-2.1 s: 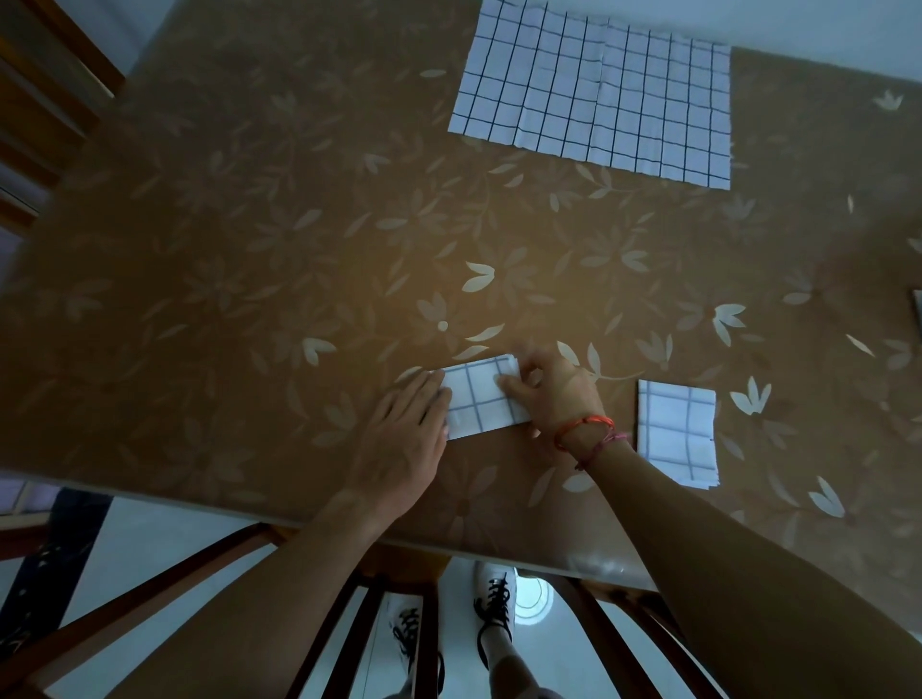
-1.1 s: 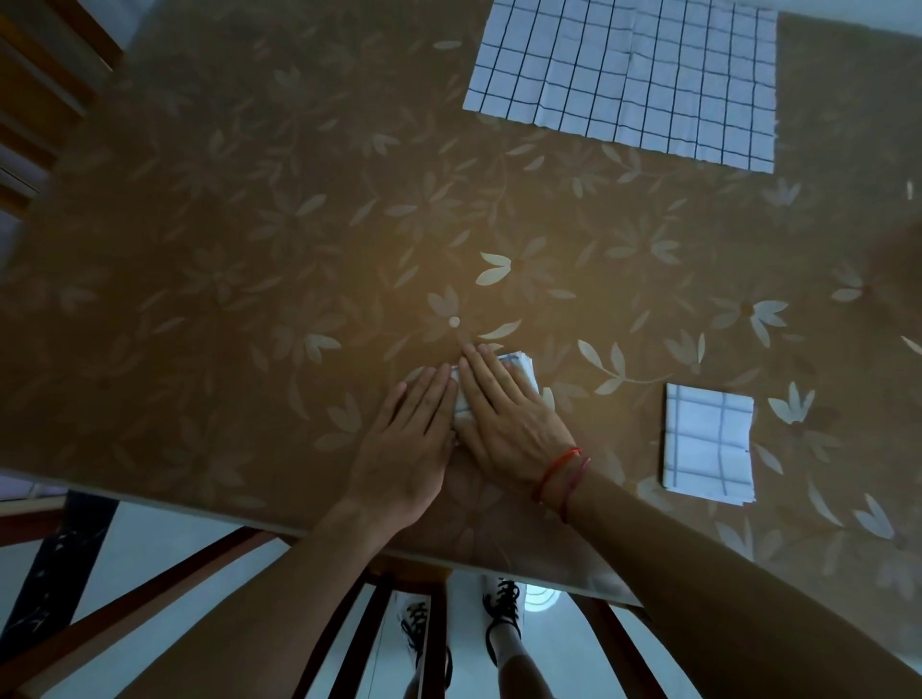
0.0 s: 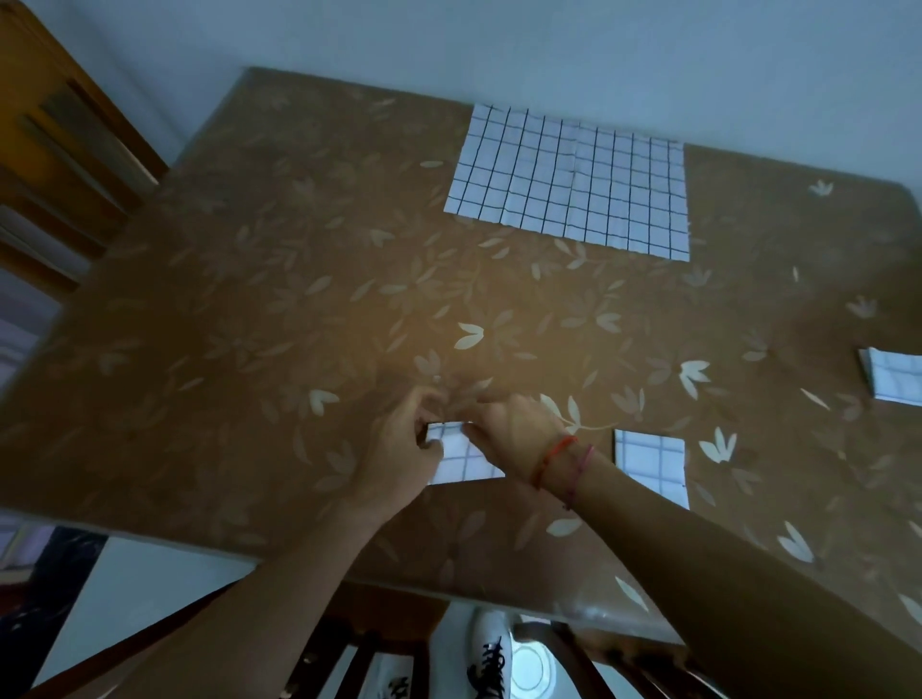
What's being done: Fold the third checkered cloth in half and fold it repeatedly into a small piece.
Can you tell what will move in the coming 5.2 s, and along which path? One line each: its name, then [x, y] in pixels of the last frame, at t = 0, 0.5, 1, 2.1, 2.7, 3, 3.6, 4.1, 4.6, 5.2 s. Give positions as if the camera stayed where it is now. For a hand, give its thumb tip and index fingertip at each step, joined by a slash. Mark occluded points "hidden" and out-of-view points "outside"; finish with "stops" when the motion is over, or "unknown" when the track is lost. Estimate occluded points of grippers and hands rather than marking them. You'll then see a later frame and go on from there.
white checkered cloth: [461, 454] [384, 429] [218, 471] [216, 401] [216, 399] [206, 400] [221, 399] [204, 399] [211, 399] [213, 397]
left hand: [432, 441]/[447, 415] [334, 437]/[333, 420] [154, 472]/[146, 461] [167, 393]/[173, 389] [164, 385]/[172, 384] [161, 375]/[180, 348] [177, 399]/[196, 362] [119, 404]/[145, 389] [139, 397]/[165, 384] [146, 395]/[170, 383]
right hand: [468, 422]/[463, 405] [410, 422]/[425, 437] [242, 477]/[248, 485] [233, 396]/[233, 398] [230, 383]/[237, 389] [200, 383]/[208, 361] [211, 415]/[244, 368] [226, 380]/[219, 371] [238, 383]/[229, 389] [234, 386]/[219, 390]

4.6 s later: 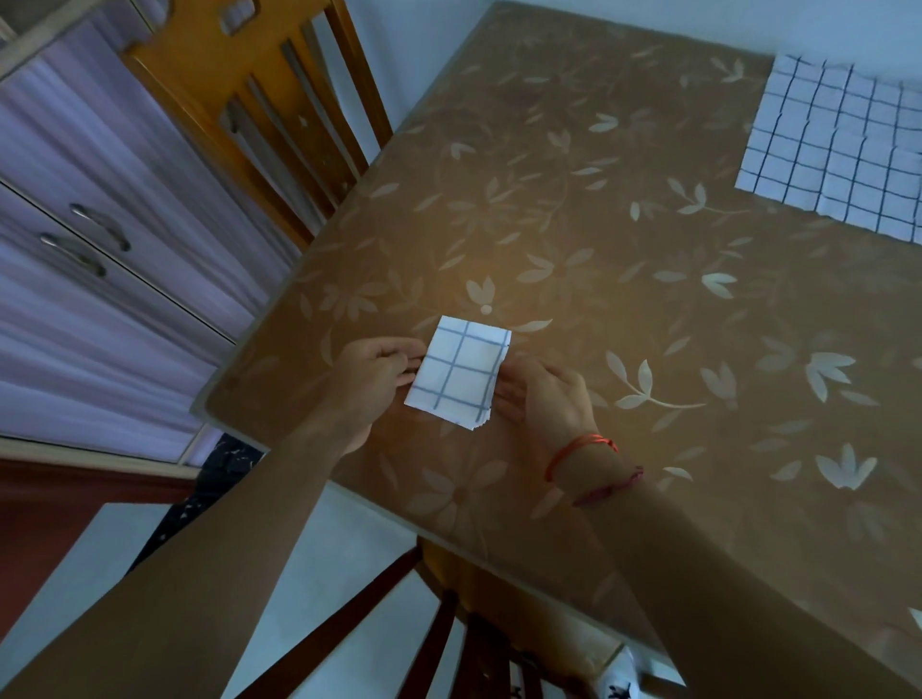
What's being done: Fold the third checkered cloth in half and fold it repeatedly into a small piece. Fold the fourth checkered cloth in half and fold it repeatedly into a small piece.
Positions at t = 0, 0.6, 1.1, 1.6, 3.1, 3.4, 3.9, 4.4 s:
white checkered cloth: [838, 147] [838, 147] [838, 147] [838, 147] [838, 147] [831, 180] [818, 211] [813, 255]
left hand: [399, 356]/[421, 347] [404, 355]/[426, 346] [411, 349]/[425, 333] [579, 363]/[550, 339] [853, 220]/[821, 191] [844, 221]/[804, 192] [875, 270]/[839, 230] outside
right hand: [510, 363]/[492, 367] [505, 366]/[483, 367] [512, 370]/[493, 374] [714, 383]/[712, 363] outside outside outside outside

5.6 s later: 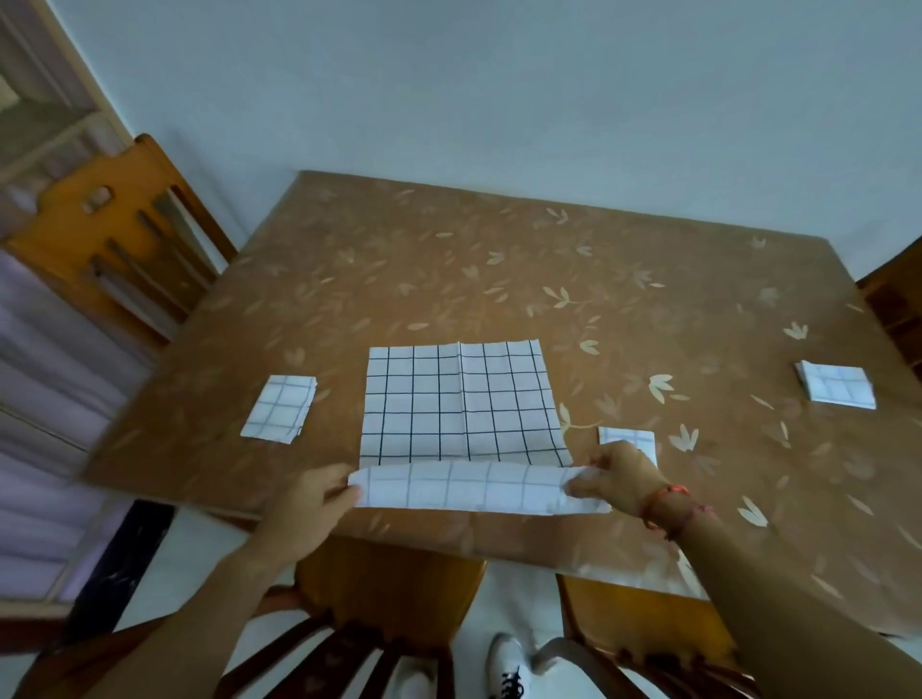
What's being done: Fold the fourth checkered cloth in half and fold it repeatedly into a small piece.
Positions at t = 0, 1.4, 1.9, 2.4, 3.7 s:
white checkered cloth: [464, 429] [453, 468] stops
left hand: [361, 485]/[369, 488] [357, 421]/[346, 434] [428, 509]/[430, 483] [456, 584]/[444, 527] [415, 564]/[425, 522]
right hand: [565, 491]/[583, 483] [542, 428]/[546, 426] [496, 479]/[501, 451] [469, 582]/[466, 535] [551, 483]/[552, 506]

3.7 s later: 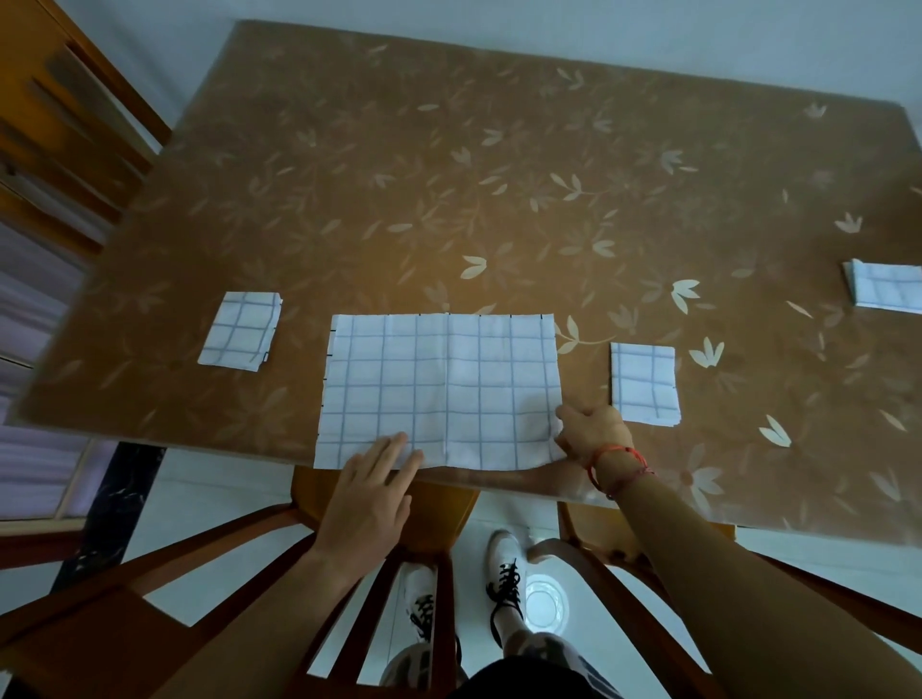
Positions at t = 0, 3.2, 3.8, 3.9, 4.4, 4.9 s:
white checkered cloth: [444, 391] [487, 378] [474, 370] [474, 371] [475, 367] [467, 366]
left hand: [406, 497]/[415, 453] [403, 427]/[412, 432] [413, 412]/[403, 396] [412, 416]/[400, 391] [407, 398]/[399, 385] [422, 370]/[410, 341]
right hand: [557, 409]/[557, 433] [544, 408]/[555, 402] [540, 393]/[549, 387] [540, 391]/[549, 384] [539, 381]/[552, 363] [491, 358]/[508, 327]

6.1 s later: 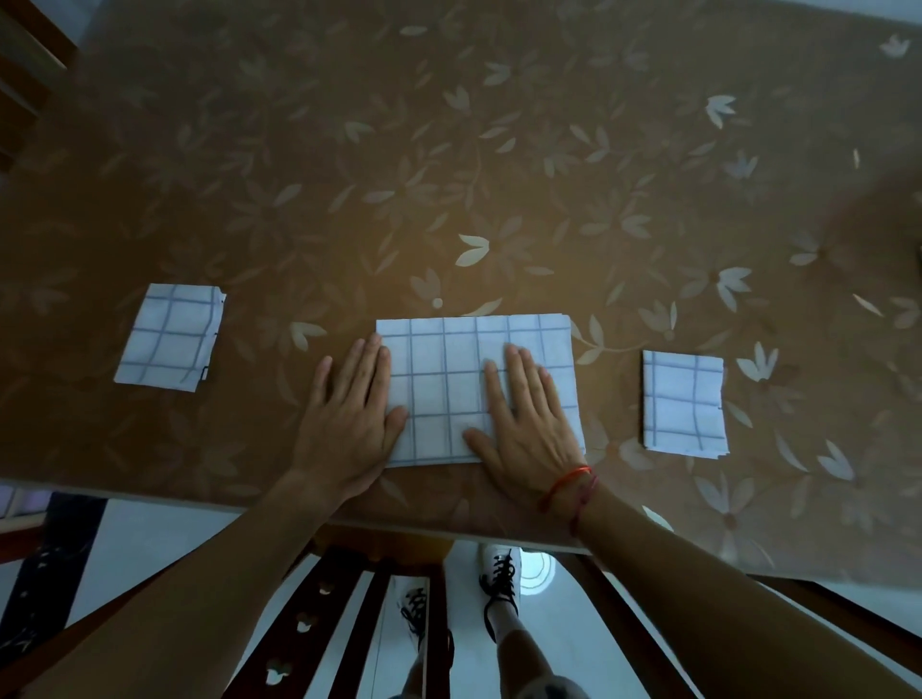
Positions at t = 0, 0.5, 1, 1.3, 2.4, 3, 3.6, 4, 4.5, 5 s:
white checkered cloth: [473, 389] [475, 390] [479, 389] [479, 392] [478, 389] [478, 387] [516, 361] [511, 385] [497, 439] [488, 420]
left hand: [403, 402]/[380, 352] [406, 399]/[381, 351] [447, 528]/[438, 464] [403, 536]/[392, 473] [456, 486]/[448, 444] [447, 489]/[446, 449] [489, 482]/[478, 416] [474, 460]/[464, 429] [415, 501]/[437, 456] [413, 478]/[418, 450]
right hand: [468, 424]/[498, 366] [522, 423]/[550, 361] [456, 521]/[463, 465] [521, 525]/[541, 464] [597, 399]/[591, 428] [543, 370]/[557, 365] [556, 415]/[565, 407] [531, 498]/[528, 477] [547, 531]/[548, 471] [589, 535]/[574, 490]

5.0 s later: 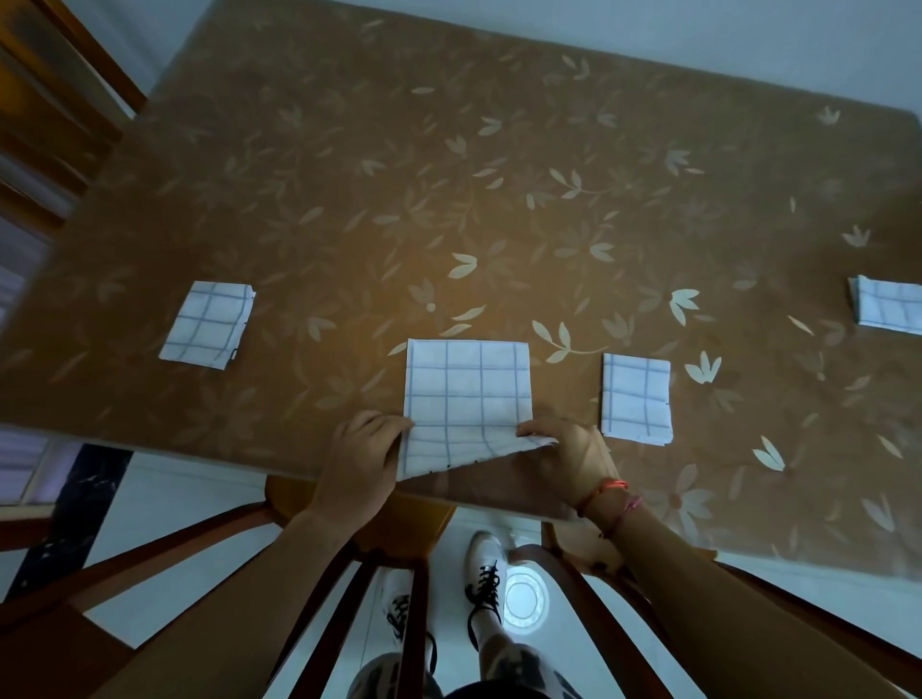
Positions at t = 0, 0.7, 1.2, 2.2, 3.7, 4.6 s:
white checkered cloth: [468, 404] [467, 378] [469, 378] [459, 377] [465, 380] [485, 395]
left hand: [402, 447]/[408, 424] [406, 393]/[403, 389] [415, 387]/[409, 359] [415, 388]/[408, 353] [420, 387]/[413, 349] [445, 438]/[454, 407]
right hand: [551, 505]/[542, 471] [510, 381]/[517, 383] [514, 374]/[524, 366] [441, 393]/[459, 351] [489, 351]/[494, 339] [500, 410]/[503, 409]

